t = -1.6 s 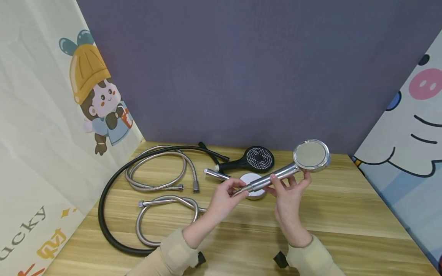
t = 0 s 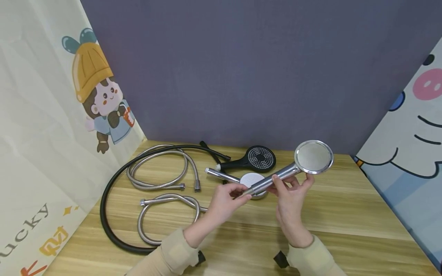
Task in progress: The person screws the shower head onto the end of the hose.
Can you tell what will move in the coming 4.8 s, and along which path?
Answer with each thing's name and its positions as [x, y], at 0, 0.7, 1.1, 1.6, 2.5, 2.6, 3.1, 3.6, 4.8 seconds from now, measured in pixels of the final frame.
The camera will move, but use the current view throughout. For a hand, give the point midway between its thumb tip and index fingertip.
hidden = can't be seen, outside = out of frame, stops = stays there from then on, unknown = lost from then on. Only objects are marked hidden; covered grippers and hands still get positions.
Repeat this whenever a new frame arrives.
chrome shower head with gray face: [300, 166] [295, 165] [290, 165] [282, 166] [274, 171] [274, 171] [276, 175] [273, 175] [270, 195]
bright silver metal hose: [166, 197] [166, 197] [165, 195] [163, 194] [158, 193] [157, 193] [157, 193] [156, 193] [149, 193]
left hand: [253, 196] [258, 192] [259, 189] [259, 189] [251, 192] [250, 192] [250, 191] [246, 191] [235, 204]
right hand: [293, 171] [290, 172] [286, 173] [280, 173] [277, 180] [277, 180] [286, 182] [297, 181] [296, 197]

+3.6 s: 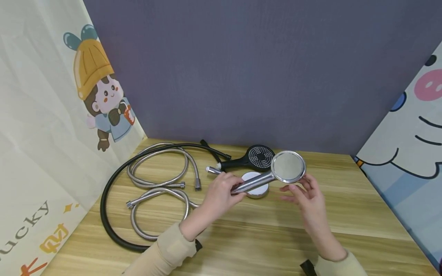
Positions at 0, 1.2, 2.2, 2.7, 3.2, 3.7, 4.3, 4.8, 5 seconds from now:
chrome shower head with gray face: [274, 174] [271, 194] [265, 206] [265, 210] stops
bright silver metal hose: [157, 191] [149, 191] [145, 191] stops
left hand: [247, 190] [236, 203] [231, 209] [232, 210] [233, 212] [230, 198] [217, 171] stops
right hand: [298, 180] [296, 197] [287, 207] [286, 209] [287, 211] [287, 204] [279, 185] [270, 179] [269, 180]

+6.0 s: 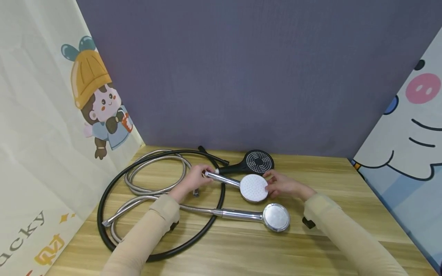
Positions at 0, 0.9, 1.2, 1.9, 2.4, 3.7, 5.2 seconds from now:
chrome shower head with white face: [242, 185] [248, 168] [249, 166] [255, 168] [256, 169] [258, 178] [255, 171]
left hand: [215, 178] [217, 171] [217, 170] [222, 177] [226, 184] [242, 195] [244, 192]
right hand: [267, 185] [277, 163] [279, 159] [284, 156] [286, 154] [282, 157] [285, 149]

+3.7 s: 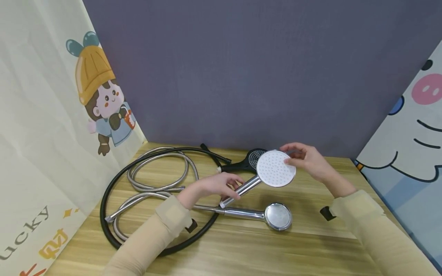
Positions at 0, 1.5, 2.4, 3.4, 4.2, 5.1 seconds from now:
chrome shower head with white face: [261, 177] [258, 170] [253, 158] [262, 156] [268, 154] [269, 151]
left hand: [245, 193] [247, 190] [249, 181] [261, 181] [263, 188] [265, 194]
right hand: [285, 156] [289, 148] [279, 161] [265, 167] [269, 166] [272, 164]

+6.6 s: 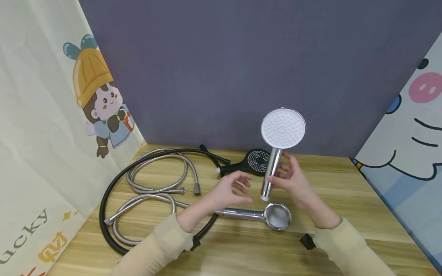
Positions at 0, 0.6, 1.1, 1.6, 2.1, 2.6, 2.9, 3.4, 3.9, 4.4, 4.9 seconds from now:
chrome shower head with white face: [278, 148] [290, 147] [293, 149] [293, 149] [291, 149] [291, 149] [293, 149] [293, 148] [293, 147] [299, 142] [302, 136]
left hand: [255, 191] [225, 186] [207, 180] [202, 180] [199, 185] [202, 187] [207, 183] [213, 177] [218, 169] [225, 167] [232, 166]
right hand: [277, 166] [287, 165] [291, 167] [291, 166] [289, 166] [289, 166] [290, 166] [290, 166] [290, 165] [293, 158] [293, 150]

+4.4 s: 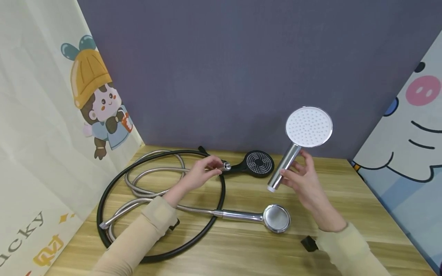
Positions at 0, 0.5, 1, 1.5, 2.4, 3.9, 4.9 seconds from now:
chrome shower head with white face: [298, 145] [301, 139] [300, 135] [297, 137] [294, 141] [299, 144] [298, 141]
left hand: [224, 169] [231, 168] [239, 170] [245, 171] [247, 173] [247, 169] [248, 170]
right hand: [292, 161] [292, 152] [291, 144] [287, 145] stops

